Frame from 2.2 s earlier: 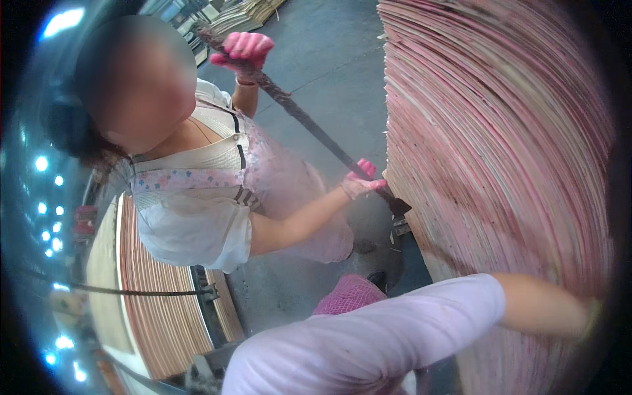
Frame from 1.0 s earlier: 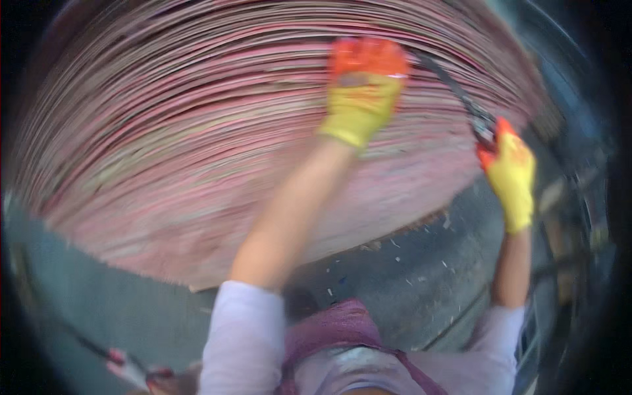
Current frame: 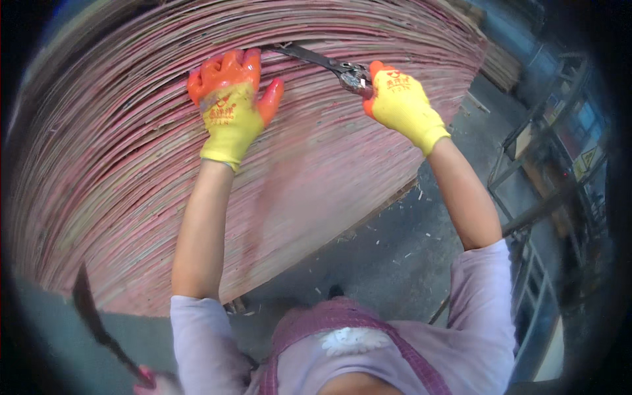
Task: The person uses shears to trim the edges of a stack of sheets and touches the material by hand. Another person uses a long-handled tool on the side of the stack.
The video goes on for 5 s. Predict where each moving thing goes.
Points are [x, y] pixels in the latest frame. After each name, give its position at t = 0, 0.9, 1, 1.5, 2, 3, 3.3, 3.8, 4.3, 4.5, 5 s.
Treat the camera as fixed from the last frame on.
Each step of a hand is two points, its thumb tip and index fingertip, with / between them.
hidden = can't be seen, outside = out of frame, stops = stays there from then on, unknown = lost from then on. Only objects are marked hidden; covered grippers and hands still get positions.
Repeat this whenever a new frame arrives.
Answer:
long metal shears: [341, 69] [339, 76] [341, 79] [336, 80] [333, 82] [362, 174] [399, 108] [364, 98] [367, 187] [366, 195] [399, 100]
left hand: [274, 85]/[256, 57] [375, 89]/[373, 59] [386, 97]/[378, 68] [384, 110]/[380, 100] [379, 113]/[381, 106] [324, 190]/[318, 165] [299, 116]/[280, 77] [282, 87]/[275, 45] [278, 148]/[273, 116] [280, 169]/[263, 132] [250, 196]/[228, 169]
right hand: [371, 95]/[379, 81] [374, 113]/[369, 102] [371, 113]/[364, 102] [359, 122]/[351, 108] [360, 128]/[351, 112] [364, 212]/[355, 203] [410, 149]/[414, 137] [404, 123]/[403, 108] [367, 213]/[362, 214] [368, 221]/[364, 219] [401, 135]/[399, 128]

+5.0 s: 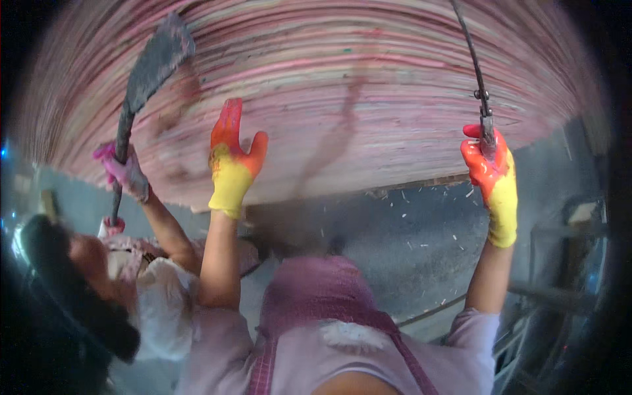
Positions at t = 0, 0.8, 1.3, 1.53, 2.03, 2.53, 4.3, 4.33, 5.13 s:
long metal shears: [484, 101] [383, 250] [359, 240] [368, 244] [404, 266] [388, 256] [463, 163] [462, 163] [458, 167]
left hand: [258, 136]/[239, 102] [257, 199]/[241, 184] [294, 261]/[282, 256] [316, 253]/[308, 249] [321, 236]/[319, 231] [324, 247]/[322, 240] outside outside outside
right hand: [464, 147]/[467, 135] [376, 275]/[373, 269] [359, 262]/[356, 262] [367, 263]/[365, 262] [398, 282]/[399, 283] [384, 273]/[384, 274] [449, 194]/[440, 187] stops

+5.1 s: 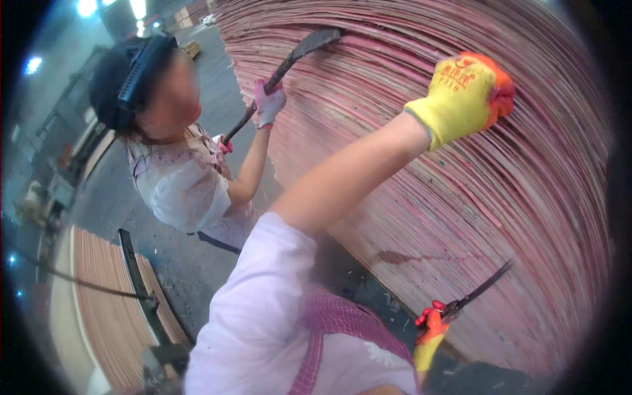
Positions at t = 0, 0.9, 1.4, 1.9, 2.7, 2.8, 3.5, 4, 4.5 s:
long metal shears: [462, 302] [441, 293] [378, 267] [405, 170] [387, 110] [369, 112] [329, 98] [400, 158] [442, 140]
left hand: [503, 109]/[501, 103] [445, 149]/[449, 123] [339, 111]/[324, 75] [337, 119]/[334, 87] [337, 116]/[337, 86] stops
right hand: [435, 311]/[437, 304] [407, 304]/[415, 296] [347, 279]/[356, 275] [386, 201]/[399, 197] [369, 144]/[383, 147] [348, 141]/[360, 151] [307, 134]/[294, 131] [362, 181]/[377, 181] [422, 179]/[442, 174]

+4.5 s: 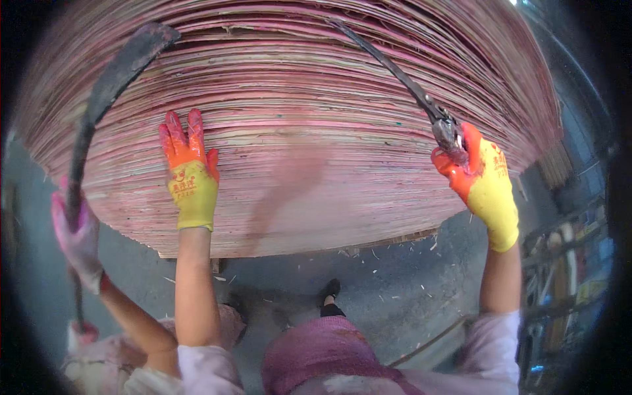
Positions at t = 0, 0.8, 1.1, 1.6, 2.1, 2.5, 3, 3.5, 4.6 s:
long metal shears: [433, 109] [444, 96] [431, 79] [419, 89] [412, 90] [410, 83] [419, 93] [384, 172] [330, 273]
right hand: [439, 157]/[454, 141] [462, 146]/[473, 131] [454, 128]/[471, 115] [438, 135]/[454, 111] [430, 143]/[449, 134] [434, 136]/[450, 128] [427, 139]/[426, 140] [378, 206]/[379, 203] [337, 307]/[332, 303]

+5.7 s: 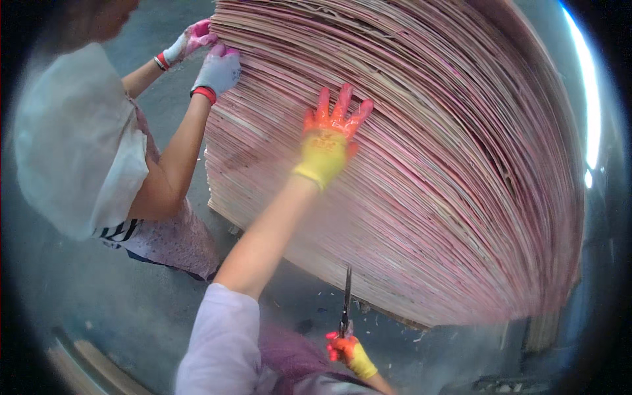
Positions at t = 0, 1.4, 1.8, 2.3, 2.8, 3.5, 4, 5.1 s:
long metal shears: [345, 316] [324, 293] [325, 299] [349, 321] [435, 280] [523, 120] [497, 102] [516, 83]
left hand: [355, 147]/[373, 107] [349, 150]/[354, 115] [342, 150]/[346, 113] [333, 139]/[344, 108] [364, 89]/[386, 47] [395, 33]/[432, 1] [392, 24]/[431, 1] [395, 19]/[442, 4]
right hand: [335, 342]/[329, 336] [311, 325]/[307, 319] [307, 329]/[305, 322] [325, 344]/[323, 336] [418, 302]/[417, 302] [526, 166]/[536, 170] [496, 146]/[508, 144] [541, 135]/[546, 123]

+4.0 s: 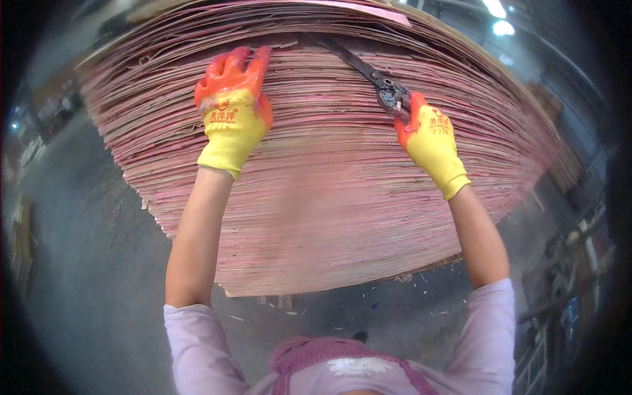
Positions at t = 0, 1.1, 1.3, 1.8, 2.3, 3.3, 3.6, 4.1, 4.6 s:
long metal shears: [378, 80] [383, 52] [384, 56] [383, 65] [383, 57] [373, 64] [360, 55] [355, 53] [359, 60]
left hand: [252, 96]/[268, 50] [252, 89]/[277, 44] [252, 88]/[277, 45] [254, 86]/[277, 45] [252, 89]/[279, 44] [255, 79]/[271, 45] [261, 78]/[273, 45] stops
right hand: [400, 118]/[409, 106] [433, 78]/[431, 64] [429, 78]/[431, 68] [425, 96]/[428, 86] [433, 88]/[435, 71] [411, 88]/[424, 87] [400, 87]/[412, 80] [406, 96]/[421, 101] [396, 87]/[403, 84]

